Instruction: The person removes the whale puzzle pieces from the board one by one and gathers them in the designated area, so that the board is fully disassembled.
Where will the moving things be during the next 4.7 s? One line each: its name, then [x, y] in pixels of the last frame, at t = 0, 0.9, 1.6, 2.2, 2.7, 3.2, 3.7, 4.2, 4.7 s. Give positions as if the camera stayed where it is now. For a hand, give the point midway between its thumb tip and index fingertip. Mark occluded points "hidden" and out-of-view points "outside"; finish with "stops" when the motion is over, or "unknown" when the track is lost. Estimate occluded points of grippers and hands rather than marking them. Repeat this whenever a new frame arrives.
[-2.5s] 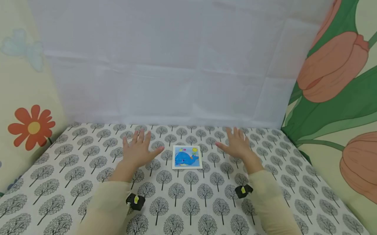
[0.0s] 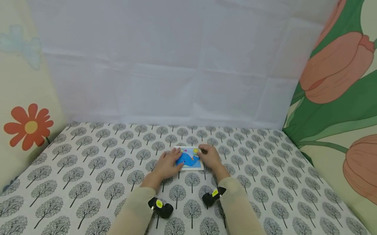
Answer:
puzzle piece with yellow sun: [196, 151] [196, 151] [196, 151] [196, 151] [196, 151] [196, 149] [196, 148] [200, 145] [212, 142]
right hand: [186, 149] [185, 150] [186, 150] [185, 149] [185, 149] [186, 147] [186, 145] [191, 143] [202, 141]

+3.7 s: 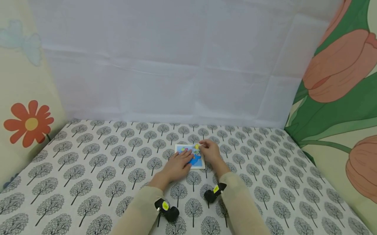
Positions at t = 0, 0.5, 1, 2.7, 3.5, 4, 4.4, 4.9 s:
puzzle piece with yellow sun: [197, 146] [201, 144] [214, 141] [244, 147] stops
right hand: [187, 144] [192, 142] [204, 140] [234, 143] [234, 144] [235, 143] [225, 140] [208, 140]

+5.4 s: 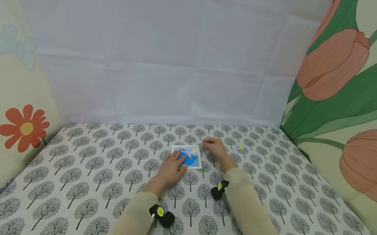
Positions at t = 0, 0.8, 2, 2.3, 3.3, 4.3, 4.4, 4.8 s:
puzzle piece with pink spout: [186, 150] [186, 150] [186, 150] [186, 150] [187, 149] [207, 142] [209, 142] [222, 140]
right hand: [190, 141] [180, 149] [179, 149] [179, 148] [179, 147] [199, 140] [201, 140] [214, 139]

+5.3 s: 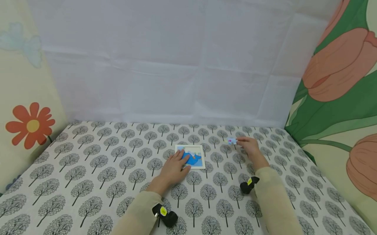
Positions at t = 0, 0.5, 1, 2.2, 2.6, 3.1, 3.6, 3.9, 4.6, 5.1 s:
right hand: [224, 139] [224, 143] [224, 145] [225, 144] [226, 140] [219, 136] [204, 136] [195, 138] [176, 143] [174, 145]

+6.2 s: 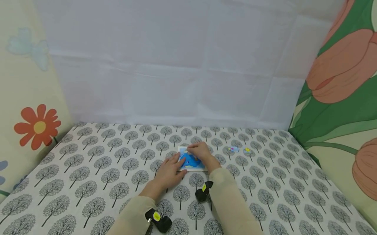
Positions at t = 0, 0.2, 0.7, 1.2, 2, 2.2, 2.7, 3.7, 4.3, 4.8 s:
light blue corner puzzle piece: [183, 151] [183, 151] [183, 151] [183, 151] [185, 149] [188, 148] [202, 143] [224, 146] stops
right hand: [176, 147] [176, 147] [176, 147] [174, 146] [176, 144] [178, 143] [192, 139] [213, 142] stops

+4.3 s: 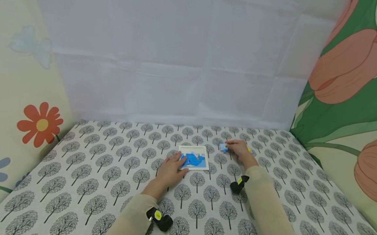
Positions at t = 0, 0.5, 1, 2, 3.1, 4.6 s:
right hand: [213, 143] [213, 144] [213, 143] [212, 142] [192, 147] [190, 153]

